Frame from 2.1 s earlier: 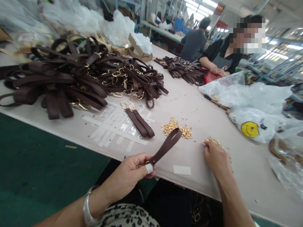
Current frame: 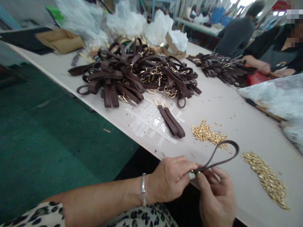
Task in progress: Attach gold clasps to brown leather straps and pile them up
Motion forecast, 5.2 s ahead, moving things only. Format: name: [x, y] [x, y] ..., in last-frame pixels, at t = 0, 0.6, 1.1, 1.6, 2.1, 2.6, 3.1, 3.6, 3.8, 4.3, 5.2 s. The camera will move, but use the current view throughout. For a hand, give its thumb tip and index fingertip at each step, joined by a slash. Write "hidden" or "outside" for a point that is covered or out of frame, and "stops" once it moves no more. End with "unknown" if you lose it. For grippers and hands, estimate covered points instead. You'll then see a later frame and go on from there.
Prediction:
brown leather strap with gold clasp: [167, 120] [166, 121] [169, 118] [182, 122] [188, 134] [201, 143] [204, 145] [216, 149] [218, 152] [209, 150] [196, 142]
left hand: [190, 176]/[201, 171] [157, 105]/[165, 107] [156, 107]/[160, 108] [156, 119]/[163, 118] [181, 151]/[186, 149] [192, 161]/[201, 154] [193, 164]/[203, 159] [189, 166]/[205, 160] [190, 170]/[206, 164] [194, 166]/[199, 164] [189, 167]/[187, 158]

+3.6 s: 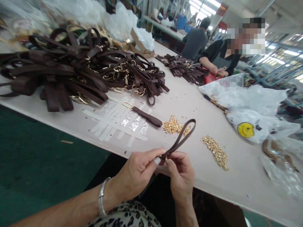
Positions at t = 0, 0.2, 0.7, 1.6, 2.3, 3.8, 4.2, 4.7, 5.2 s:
brown leather strap with gold clasp: [179, 140] [180, 142] [174, 142] [162, 138] [169, 142] hidden hidden hidden hidden
brown leather strap with gold clasp: [146, 116] [146, 116] [146, 116] [146, 116] [146, 116] [148, 103] [137, 115] [147, 124] [156, 126]
left hand: [156, 161]/[169, 152] [158, 164]/[170, 155] [160, 159]/[165, 156] [157, 162]/[156, 154] [152, 164]/[156, 163] [135, 110]/[140, 107] [134, 132]/[135, 122] [145, 146]/[143, 139] [152, 149]/[153, 141]
right hand: [168, 160]/[170, 158] [170, 161]/[171, 161] [167, 159]/[168, 158] [184, 155]/[186, 150] [161, 164]/[160, 166] unknown

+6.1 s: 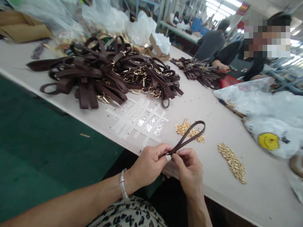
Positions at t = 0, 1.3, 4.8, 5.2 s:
brown leather strap with gold clasp: [187, 138] [182, 143] hidden hidden
brown leather strap with gold clasp: hidden hidden [124, 105] [132, 119]
brown leather strap with gold clasp: hidden hidden [129, 104] [138, 114]
left hand: [169, 159]/[181, 151] [175, 159]/[174, 156] [128, 103]/[132, 103] [146, 129]/[158, 122]
right hand: [176, 154]/[178, 155] [219, 143]/[217, 139] unknown

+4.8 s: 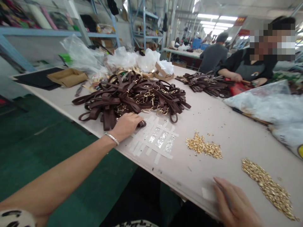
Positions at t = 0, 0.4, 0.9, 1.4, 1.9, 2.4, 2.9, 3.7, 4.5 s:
brown leather strap with gold clasp: [138, 124] [145, 137] [154, 143] [164, 140] [185, 156] [194, 158] [197, 165] [201, 174] [205, 174]
brown leather strap with gold clasp: [143, 123] [150, 132] [157, 132] stops
left hand: [141, 122]/[145, 121] [158, 146]/[168, 139] [137, 132]/[144, 132] [141, 140]/[149, 139] [177, 171]/[182, 174] [179, 180]/[188, 175] [193, 194]/[192, 185] [189, 183]/[190, 182] [188, 187]/[194, 187]

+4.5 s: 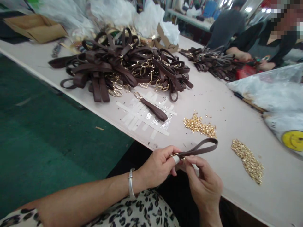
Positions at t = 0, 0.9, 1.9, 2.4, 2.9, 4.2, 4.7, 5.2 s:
brown leather strap with gold clasp: [198, 149] [206, 152] [217, 187] hidden hidden hidden hidden hidden
brown leather strap with gold clasp: [153, 108] [153, 108] [153, 108] [153, 108] [155, 107] [192, 143] [195, 148] [198, 153]
left hand: [181, 159]/[186, 159] [180, 165]/[189, 163] [194, 183]/[197, 184] [167, 134]/[178, 129] [138, 101]/[144, 102] [176, 157]/[184, 152] unknown
right hand: [187, 164]/[188, 160] [189, 165]/[195, 165] [194, 188]/[191, 172] unknown

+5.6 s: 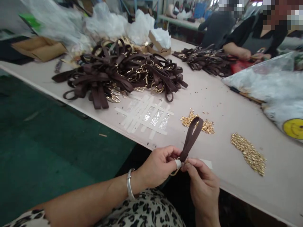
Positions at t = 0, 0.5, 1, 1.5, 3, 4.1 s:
brown leather strap with gold clasp: [190, 140] [194, 142] [195, 145] [184, 140] [187, 135] [187, 136]
left hand: [184, 164]/[189, 159] [174, 164]/[188, 158] [185, 159]/[190, 154] [177, 162]/[182, 159] [175, 152]/[178, 148] [175, 155]/[180, 154]
right hand: [185, 165]/[185, 162] [184, 163]/[186, 163] [216, 163]/[215, 161] [252, 166]/[248, 160] [181, 153]/[187, 152] [177, 156]/[178, 151]

